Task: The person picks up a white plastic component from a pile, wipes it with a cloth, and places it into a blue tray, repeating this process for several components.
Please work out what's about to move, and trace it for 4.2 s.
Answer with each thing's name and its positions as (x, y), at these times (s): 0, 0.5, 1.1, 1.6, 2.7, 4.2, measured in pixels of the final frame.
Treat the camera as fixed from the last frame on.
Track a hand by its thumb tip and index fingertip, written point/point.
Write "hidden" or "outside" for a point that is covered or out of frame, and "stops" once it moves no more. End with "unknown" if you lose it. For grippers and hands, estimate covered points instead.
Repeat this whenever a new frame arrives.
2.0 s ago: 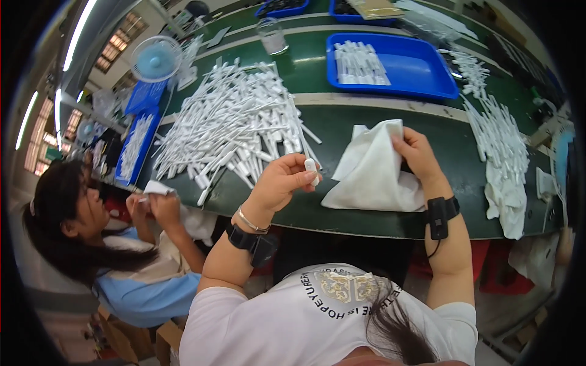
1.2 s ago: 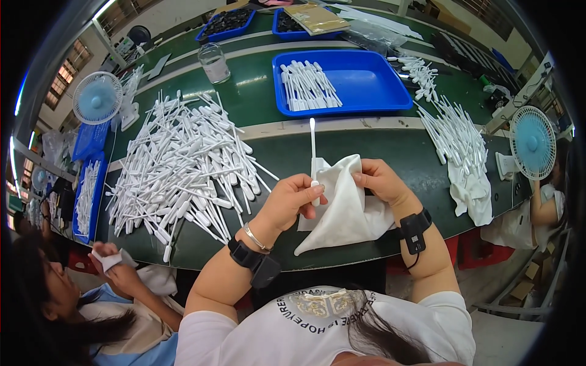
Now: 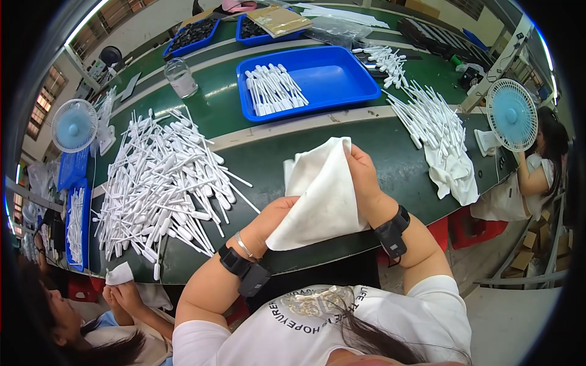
white cloth: (320, 197) (311, 214) (306, 226) (308, 229) (314, 209) (290, 216)
white plastic stick component: hidden (322, 164) (264, 172) (281, 184) (246, 78) hidden
left hand: (310, 205)/(321, 204) (304, 205)/(302, 180) (269, 175)/(275, 171) (286, 188)/(287, 181) (243, 79)/(244, 74) (179, 220)/(175, 215)
right hand: (334, 152)/(321, 157) (319, 167)/(309, 166) (304, 198)/(309, 191) (300, 202)/(296, 195) (316, 162)/(315, 156) (299, 168)/(307, 166)

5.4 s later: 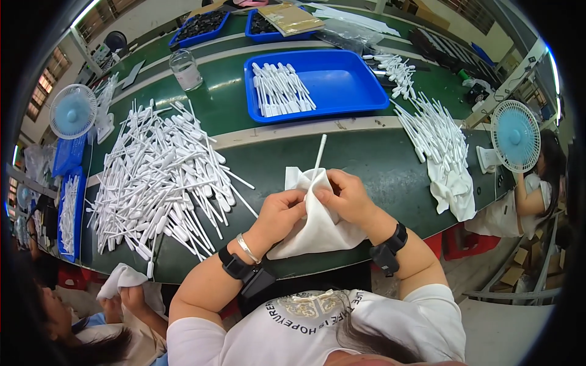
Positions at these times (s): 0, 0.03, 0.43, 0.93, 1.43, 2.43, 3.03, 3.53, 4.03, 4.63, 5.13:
white cloth: (316, 220) (316, 218) (314, 214) (329, 190) (322, 189) (311, 216) (313, 209) (307, 233) (326, 204) (307, 210) (311, 209)
white plastic stick component: (316, 169) (314, 168) (322, 170) hidden hidden (291, 169) (267, 171) (282, 188) (335, 199) hidden hidden
left hand: (311, 204)/(316, 203) (310, 203)/(314, 203) (313, 204)/(315, 202) (316, 212)/(317, 210) (310, 208)/(308, 203) (291, 185)/(282, 161) (249, 160)/(255, 163) (276, 188)/(281, 184) (318, 195)/(331, 189) (255, 92)/(261, 87) (217, 192)/(207, 191)
right hand: (319, 188)/(318, 186) (319, 188)/(320, 186) (316, 190)/(315, 188) (349, 155)/(337, 150) (343, 161)/(328, 157) (306, 200)/(312, 192) (321, 182)/(320, 183) (311, 199)/(304, 205) (330, 157)/(318, 157) (314, 167)/(307, 164) (317, 167)/(313, 163)

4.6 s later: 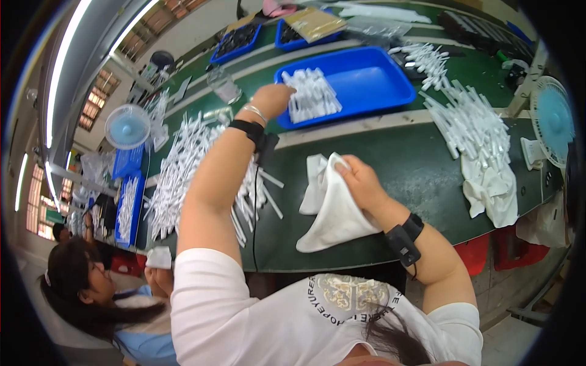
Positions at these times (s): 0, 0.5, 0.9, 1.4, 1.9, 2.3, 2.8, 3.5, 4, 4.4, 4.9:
white cloth: (333, 207) (337, 206) (340, 203) (339, 206) (346, 202) (353, 196) (333, 199) (337, 202) (333, 206) (325, 219) (322, 221)
white plastic stick component: hidden hidden (260, 202) (285, 169) (316, 161) (316, 161) (352, 173) (359, 172) (357, 170) (337, 176) (283, 180)
left hand: (288, 99)/(293, 93) (254, 189)/(247, 188) (265, 191)/(255, 199) (287, 185)/(294, 189) (322, 185)/(321, 188) (322, 188)/(322, 190) (334, 200)/(336, 197) (333, 202)/(344, 205) (328, 204)/(331, 192) (314, 188)/(308, 168) (267, 173)/(277, 171)
right hand: (339, 166)/(335, 163) (341, 166)/(340, 162) (342, 165)/(342, 160) (343, 171)/(344, 173) (352, 170)/(355, 170) (362, 166)/(360, 167) (339, 190)/(335, 184) (352, 172)/(342, 168) (344, 174)/(335, 172) (324, 195)/(320, 183) (326, 208)/(328, 199)

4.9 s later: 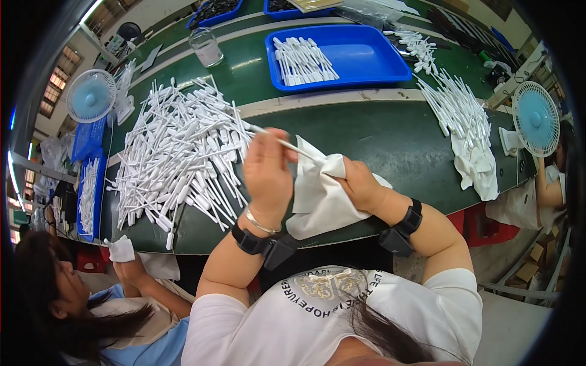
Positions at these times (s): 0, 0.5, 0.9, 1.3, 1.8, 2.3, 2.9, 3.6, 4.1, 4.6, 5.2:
white cloth: (322, 194) (330, 194) (339, 201) (346, 200) (332, 182) (335, 186) (331, 188) (336, 183) (337, 184) (332, 181) (332, 181)
white plastic stick component: (288, 145) (316, 157) (307, 164) (344, 183) (311, 40) hidden hidden hidden hidden hidden hidden
white plastic stick component: hidden hidden hidden hidden hidden hidden hidden hidden (228, 108) (219, 113) (340, 86)
left hand: (270, 137)/(282, 135) (311, 157)/(318, 155) (295, 161)/(302, 158) (337, 187)/(347, 184) (331, 48)/(334, 48) (298, 51)/(297, 50) (235, 153)/(235, 149) (259, 118)/(259, 118) (224, 124)/(228, 119) (218, 132)/(218, 124) (221, 148)/(218, 142)
right hand: (326, 180)/(327, 169) (327, 172)/(321, 165) (337, 153)/(323, 164) (335, 148)/(335, 154) (332, 142)/(332, 146) (328, 149)/(335, 154) (333, 145)/(331, 148) (342, 142)/(338, 145) (344, 142)/(337, 143) (325, 142)/(323, 123) (355, 89)/(360, 96)

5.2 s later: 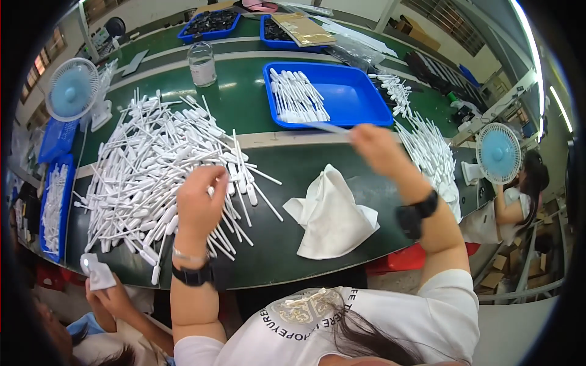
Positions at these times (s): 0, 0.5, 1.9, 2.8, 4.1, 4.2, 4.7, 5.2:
white cloth: (330, 215) (330, 215) (320, 223) (327, 222) (333, 207) (327, 209) (332, 196) (340, 199)
white plastic stick component: hidden hidden (244, 168) (331, 168) (321, 161) (325, 164) hidden hidden
left hand: (223, 182)/(220, 175) (260, 228)/(259, 217) (250, 191)/(236, 193) (314, 192)/(313, 185) (315, 192)/(315, 193) (318, 196)/(318, 196) (329, 213)/(330, 210) (335, 221)/(341, 221)
right hand: (351, 135)/(353, 141) (406, 97)/(410, 106) (329, 185)/(328, 186) (333, 186)/(327, 181) (344, 175)/(339, 173) (336, 178)/(332, 177) (346, 169)/(339, 167) (364, 162)/(352, 161)

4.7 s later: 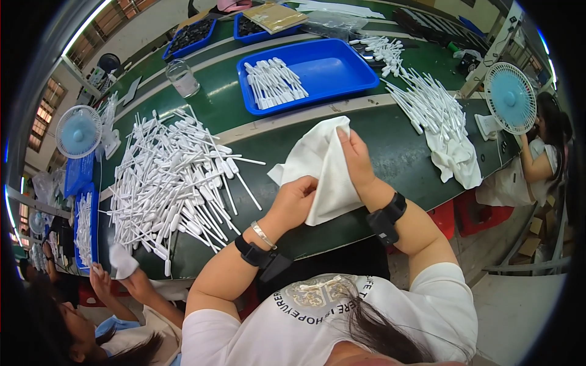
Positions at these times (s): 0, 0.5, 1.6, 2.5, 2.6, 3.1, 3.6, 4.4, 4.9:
white cloth: (320, 172) (327, 173) (311, 211) (308, 202) (306, 199) (308, 212) (312, 211) (327, 202) (328, 202)
white plastic stick component: hidden hidden (280, 163) (257, 161) (253, 158) (274, 168) (246, 160) (348, 153) (313, 79)
left hand: (319, 190)/(322, 187) (325, 197)/(333, 197) (281, 156)/(283, 156) (256, 148)/(260, 157) (242, 144)/(248, 153) (267, 154)/(273, 164) (218, 146)/(232, 152) (319, 212)/(320, 209) (313, 209)/(315, 202)
right hand: (329, 142)/(323, 141) (346, 131)/(334, 132) (300, 183)/(302, 177) (305, 173)/(305, 172) (309, 166)/(307, 165) (299, 186)/(293, 175) (310, 173)/(299, 163) (352, 153)/(354, 149) (313, 86)/(321, 88)

